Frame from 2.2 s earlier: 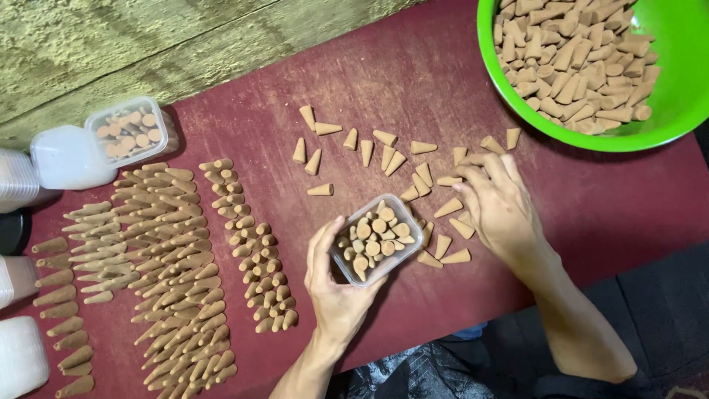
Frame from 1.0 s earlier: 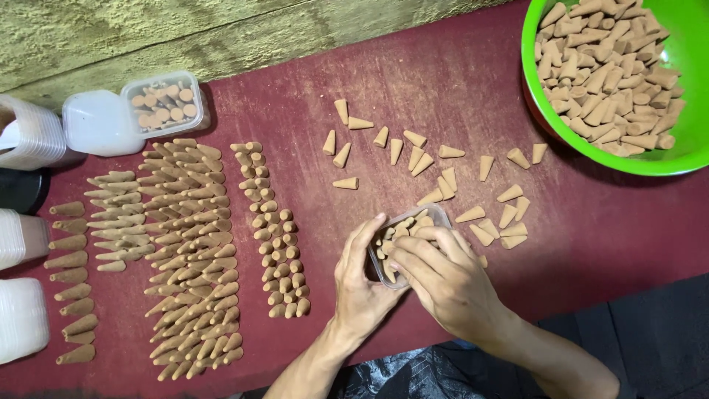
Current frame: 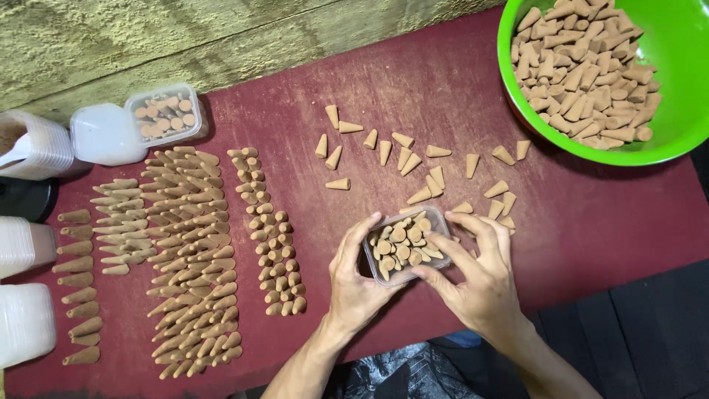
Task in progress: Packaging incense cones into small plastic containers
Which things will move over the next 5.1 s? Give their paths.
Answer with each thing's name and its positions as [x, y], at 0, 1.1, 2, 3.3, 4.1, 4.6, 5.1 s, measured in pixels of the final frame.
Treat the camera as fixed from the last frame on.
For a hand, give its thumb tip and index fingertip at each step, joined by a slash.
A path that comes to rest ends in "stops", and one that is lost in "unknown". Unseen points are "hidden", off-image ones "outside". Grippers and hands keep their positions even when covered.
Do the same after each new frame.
clear plastic container filled with incense cones: [407, 244] [409, 255] [408, 255] [411, 257] [339, 316] [363, 306] [370, 297]
left hand: [419, 272]/[375, 217] [417, 287]/[383, 221] [418, 284]/[381, 222] [416, 284]/[388, 225] [350, 349]/[318, 278] [364, 328]/[338, 287] [368, 318]/[358, 283]
right hand: [413, 272]/[428, 236] [398, 297]/[402, 265] [403, 297]/[415, 268] [405, 299]/[404, 280] [349, 346]/[354, 286] [363, 340]/[371, 280] [371, 325]/[378, 277]

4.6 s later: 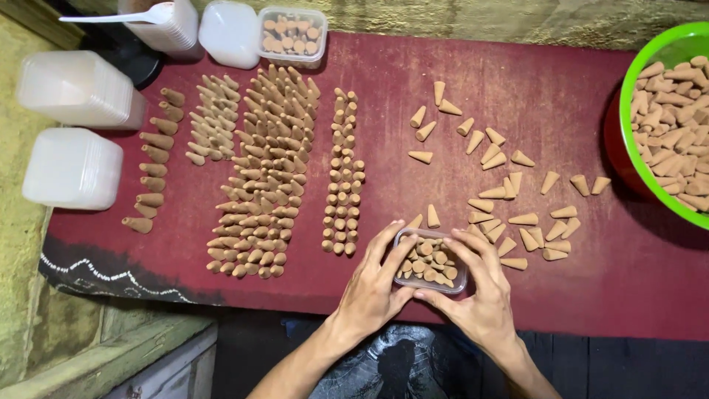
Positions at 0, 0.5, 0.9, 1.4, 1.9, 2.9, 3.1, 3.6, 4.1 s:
clear plastic container filled with incense cones: [430, 263] [437, 257] [443, 253] [445, 249] [445, 245] [445, 242] [445, 242] [446, 245] [454, 242]
left hand: [422, 284]/[413, 238] [420, 279]/[430, 242] [420, 277]/[432, 234] [421, 275]/[426, 255] [418, 274]/[426, 257] [417, 275]/[423, 258] [417, 276]/[424, 258] [420, 277]/[426, 259] [431, 267]/[427, 264]
right hand: [419, 293]/[448, 241] [425, 286]/[451, 243] [427, 282]/[451, 239] [429, 286]/[442, 255] [430, 289]/[442, 265] [438, 276]/[439, 259] [447, 274]/[440, 260] [442, 278]/[440, 263] [466, 278]/[443, 260]

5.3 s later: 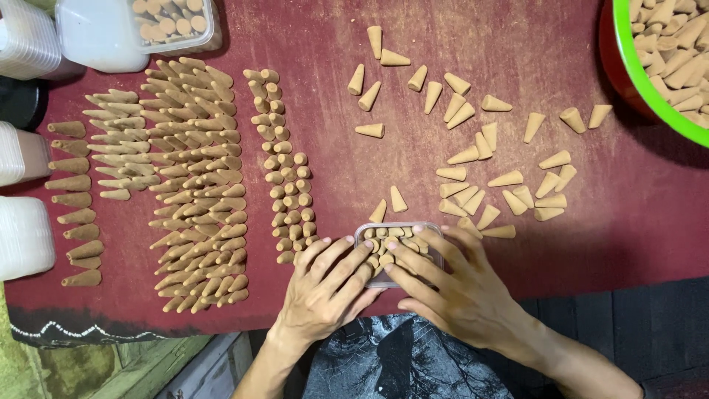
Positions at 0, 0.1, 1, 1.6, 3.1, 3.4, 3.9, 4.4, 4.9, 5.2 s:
clear plastic container filled with incense cones: [399, 254] [398, 254] [397, 270] [397, 270] [397, 270] [397, 270] [397, 270] [405, 260] stops
clear plastic lid: [13, 238] [13, 238] [13, 238] [16, 227] [130, 260] [262, 268] [393, 265] [404, 256] stops
left hand: [384, 287]/[372, 264] [386, 286]/[374, 262] [6, 362]/[29, 370] outside [36, 361]/outside [170, 391]/[81, 306] [373, 341]/[338, 252] [396, 309]/[373, 231] [398, 311]/[376, 227] [432, 303]/[410, 222]
right hand: [398, 303]/[389, 268] [398, 299]/[386, 264] [135, 344]/[126, 327] outside [34, 354]/outside [235, 355]/[155, 292] [397, 326]/[382, 257] [413, 303]/[411, 243] [418, 305]/[413, 229] [417, 292]/[412, 229]

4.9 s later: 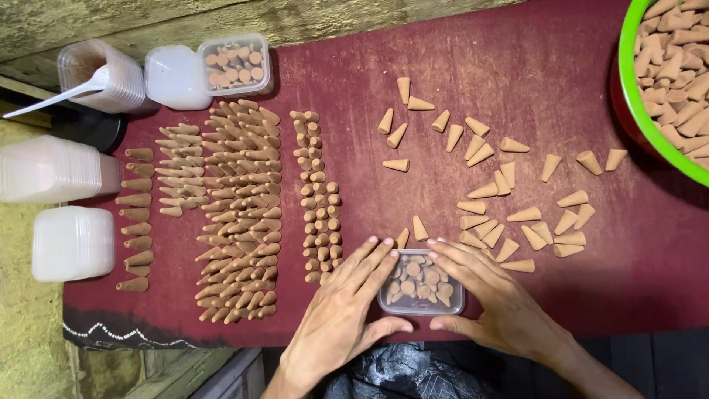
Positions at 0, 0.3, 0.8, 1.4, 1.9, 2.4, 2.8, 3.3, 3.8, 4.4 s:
clear plastic container filled with incense cones: [421, 284] [424, 285] [424, 278] [422, 283] [424, 285] [422, 299] [436, 301] [436, 307] [411, 282] [230, 80]
clear plastic lid: [421, 283] [425, 282] [426, 270] [424, 278] [422, 284] [419, 300] [436, 301] [436, 306] [405, 280] [221, 75]
left hand: [413, 331]/[395, 251] [445, 325]/[426, 248] [442, 296]/[426, 239] [430, 311]/[392, 247] [421, 313]/[381, 257] [440, 355]/[366, 277] [429, 356]/[393, 267] [443, 357]/[401, 279] [382, 332]/[351, 254] [196, 129]/[143, 48]
right hand: [432, 329]/[430, 255] [432, 317]/[428, 256] [432, 307]/[425, 253] [439, 318]/[445, 250] [432, 320]/[453, 261] [450, 324]/[470, 294] [432, 342]/[487, 274] [461, 315]/[474, 290] [443, 319]/[450, 271] [247, 108]/[260, 53]

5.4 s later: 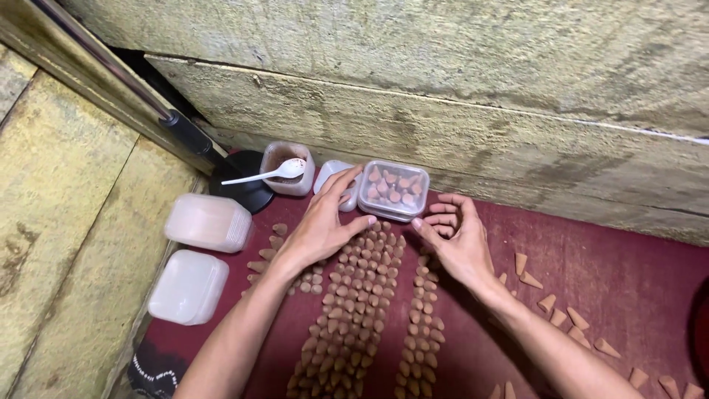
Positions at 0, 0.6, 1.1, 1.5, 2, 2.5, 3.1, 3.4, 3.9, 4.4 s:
empty clear plastic container: [202, 221] [202, 221] [202, 221] [202, 221] [202, 221] [202, 221] [206, 223] [199, 221] [230, 269] outside
left hand: [371, 224]/[360, 169] [378, 254]/[349, 197] [345, 308]/[315, 247] [209, 361]/[154, 333] [190, 350]/[101, 341] [146, 292]/[112, 275] [151, 237]/[149, 231] [139, 238]/[138, 229] [175, 320]/[151, 298] outside
right hand: [416, 224]/[442, 198] [403, 239]/[421, 205] [415, 259]/[442, 221] [304, 329]/[305, 297] [187, 339]/[184, 302] [190, 279]/[196, 231] [185, 264]/[190, 216] [176, 265]/[179, 220] [218, 339]/[217, 286] outside

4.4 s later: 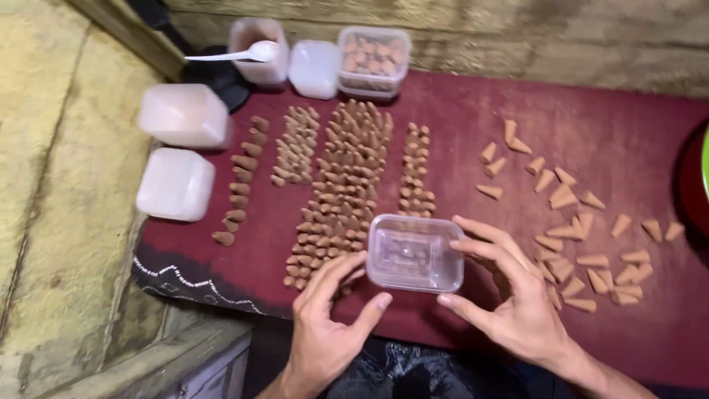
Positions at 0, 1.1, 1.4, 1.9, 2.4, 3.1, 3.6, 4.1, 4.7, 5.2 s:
empty clear plastic container: [415, 254] [508, 309] [550, 312] [554, 311] [495, 299] [478, 299] [476, 297] [478, 299] [498, 289] [513, 298]
left hand: [385, 294]/[365, 255] [490, 335]/[477, 293] [532, 336]/[523, 292] [536, 334]/[524, 290] [474, 320]/[462, 286] [451, 318]/[441, 292] [451, 316]/[442, 289] [453, 321]/[445, 291] [476, 290]/[468, 265] [532, 211]/[529, 184]
right hand: [443, 300]/[452, 245] [526, 344]/[537, 308] [566, 345]/[580, 312] [565, 346]/[580, 313] [506, 331]/[513, 301] [484, 333]/[497, 291] [482, 333]/[496, 290] [483, 338]/[505, 285] [524, 308]/[532, 275] [567, 176]/[574, 152]

